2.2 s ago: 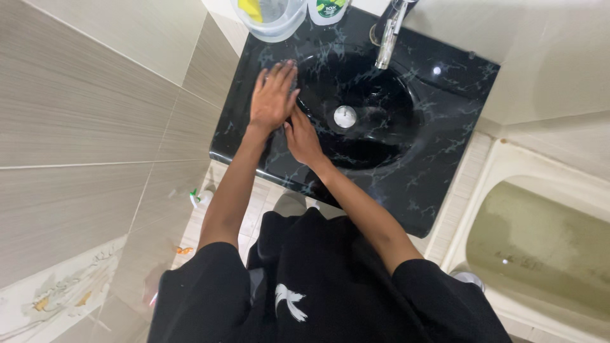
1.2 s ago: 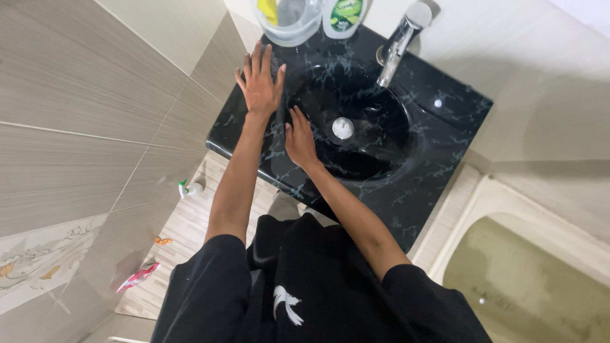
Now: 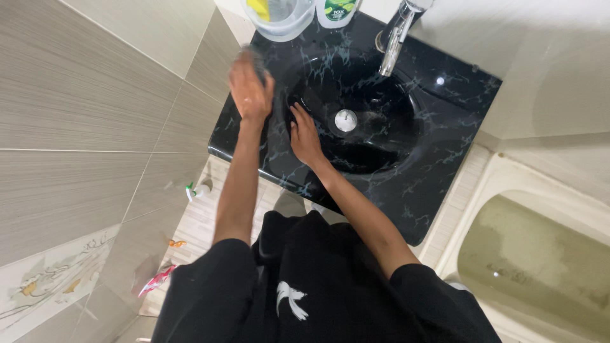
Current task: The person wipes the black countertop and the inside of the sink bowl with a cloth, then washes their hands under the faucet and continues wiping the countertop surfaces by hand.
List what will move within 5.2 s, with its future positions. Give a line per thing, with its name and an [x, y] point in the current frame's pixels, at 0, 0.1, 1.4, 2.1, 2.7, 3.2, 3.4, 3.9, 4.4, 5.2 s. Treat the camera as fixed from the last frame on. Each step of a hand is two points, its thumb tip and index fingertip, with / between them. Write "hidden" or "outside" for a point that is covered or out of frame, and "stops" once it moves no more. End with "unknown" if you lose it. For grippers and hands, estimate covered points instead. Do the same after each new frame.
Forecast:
gray scrubbing cloth: [252, 60] [260, 61] [295, 77] [260, 61] [310, 43] [322, 47] [293, 60] [256, 66] [250, 31] [256, 42]
clear plastic container with yellow sponge: [278, 14] [278, 14] [278, 14] [278, 14] [278, 14] [278, 14] [278, 14] [278, 14] [283, 20] [296, 24]
left hand: [271, 77]/[254, 55] [275, 72]/[255, 50] [301, 93]/[303, 68] [279, 78]/[274, 51] [317, 69]/[319, 43] [324, 80]/[329, 47] [299, 86]/[298, 52] [268, 82]/[255, 57] [241, 25]/[245, 10] [264, 53]/[262, 28]

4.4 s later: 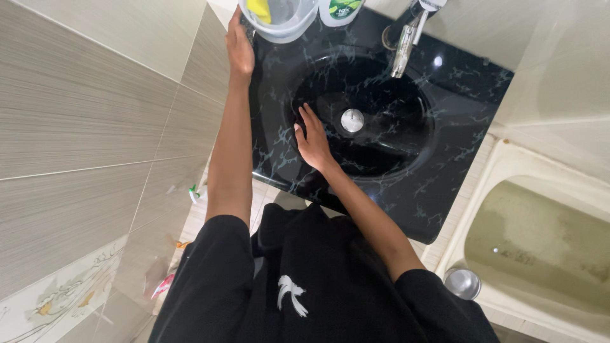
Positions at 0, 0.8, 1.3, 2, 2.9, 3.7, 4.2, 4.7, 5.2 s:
gray scrubbing cloth: [246, 29] [252, 40] [253, 40] [263, 28] hidden [257, 56] [276, 83] [259, 80] [233, 84]
clear plastic container with yellow sponge: [279, 15] [294, 20] [318, 30] stops
left hand: [236, 22]/[239, 6] [261, 51]/[258, 25] [265, 62]/[255, 27] [275, 52]/[269, 18] [281, 20]/outside [276, 75]/[270, 51] [275, 97]/[278, 76] [273, 103]/[268, 79] [255, 91]/[246, 76]
right hand: [297, 127]/[301, 107] [297, 127]/[302, 108] [297, 125]/[300, 107] [293, 129]/[302, 106] [286, 133]/[301, 102] [302, 123]/[303, 104] [298, 125]/[305, 105] [295, 131]/[302, 113] [293, 141]/[303, 117]

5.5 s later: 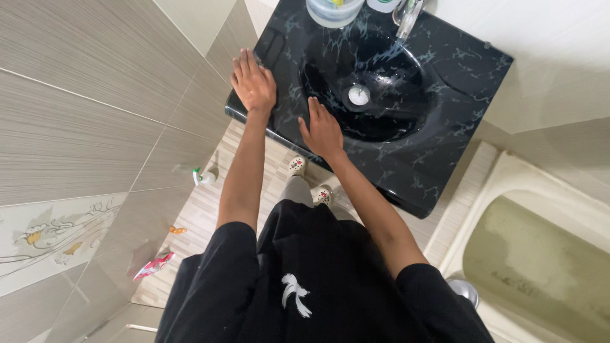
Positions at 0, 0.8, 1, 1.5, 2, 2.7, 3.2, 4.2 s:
gray scrubbing cloth: [252, 65] [289, 86] [268, 73] [261, 88] [251, 104] [246, 106] [291, 84] [254, 83]
left hand: [270, 70]/[260, 47] [283, 93]/[282, 70] [283, 88]/[274, 64] [270, 99]/[263, 77] [253, 115]/[248, 97] [264, 118]/[258, 95] [288, 96]/[290, 74] [271, 95]/[264, 72]

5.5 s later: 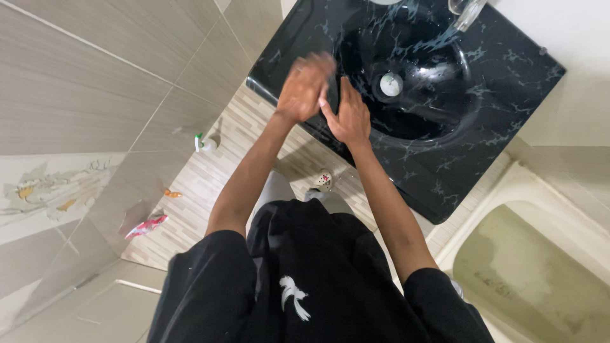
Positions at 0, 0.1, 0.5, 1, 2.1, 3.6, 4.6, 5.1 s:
gray scrubbing cloth: [320, 67] [304, 51] [292, 27] [311, 10] outside [316, 19] [313, 45] [291, 54]
left hand: [319, 78]/[323, 56] [310, 65]/[312, 43] [311, 44]/[308, 17] [327, 27]/[327, 1] outside [321, 35]/[319, 9] [325, 61]/[323, 37] [316, 61]/[307, 40]
right hand: [321, 100]/[346, 78] [321, 101]/[346, 78] [324, 98]/[351, 80] [322, 90]/[357, 76] [319, 91]/[354, 76] [327, 79]/[356, 71] [330, 100]/[344, 78] [333, 103]/[345, 82]

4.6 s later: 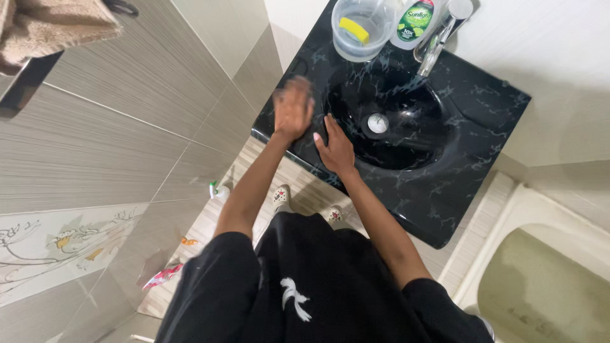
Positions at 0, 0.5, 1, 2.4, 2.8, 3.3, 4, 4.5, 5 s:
gray scrubbing cloth: [298, 90] [279, 98] [283, 112] [319, 114] [283, 98] [303, 80] [286, 103] [273, 119] [332, 132]
left hand: [309, 102]/[306, 83] [302, 103]/[293, 86] [291, 119]/[284, 105] [314, 118]/[311, 98] [303, 100]/[295, 83] [310, 90]/[304, 74] [308, 107]/[299, 89] [287, 125]/[276, 110] [329, 138]/[326, 118]
right hand: [316, 134]/[327, 116] [319, 137]/[328, 119] [319, 137]/[332, 120] [317, 141]/[337, 118] [318, 142]/[337, 118] [317, 141]/[335, 119] [322, 136]/[342, 114] [324, 136]/[339, 115] [342, 139]/[343, 123]

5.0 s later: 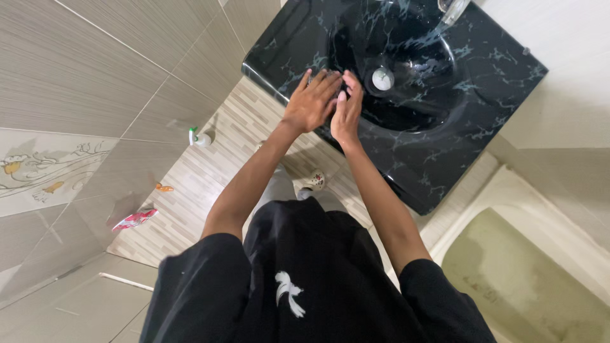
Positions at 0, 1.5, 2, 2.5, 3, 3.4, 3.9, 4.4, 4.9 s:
gray scrubbing cloth: [333, 83] [311, 77] [328, 80] [312, 86] [286, 99] [337, 98] [320, 108] [343, 113] [368, 134]
left hand: [328, 90]/[327, 65] [276, 46]/[270, 25] [280, 43]/[275, 22] [282, 41]/[277, 20] [279, 43]/[278, 24] [279, 41]/[279, 25] [279, 44]/[280, 27] [279, 43]/[279, 27] [279, 48]/[286, 28]
right hand: [342, 90]/[346, 73] [306, 102]/[307, 66] [309, 90]/[328, 69] [294, 101]/[308, 78] [272, 108]/[283, 84] [320, 103]/[331, 91] [301, 117]/[318, 99] [325, 115]/[339, 104] [358, 126]/[376, 122]

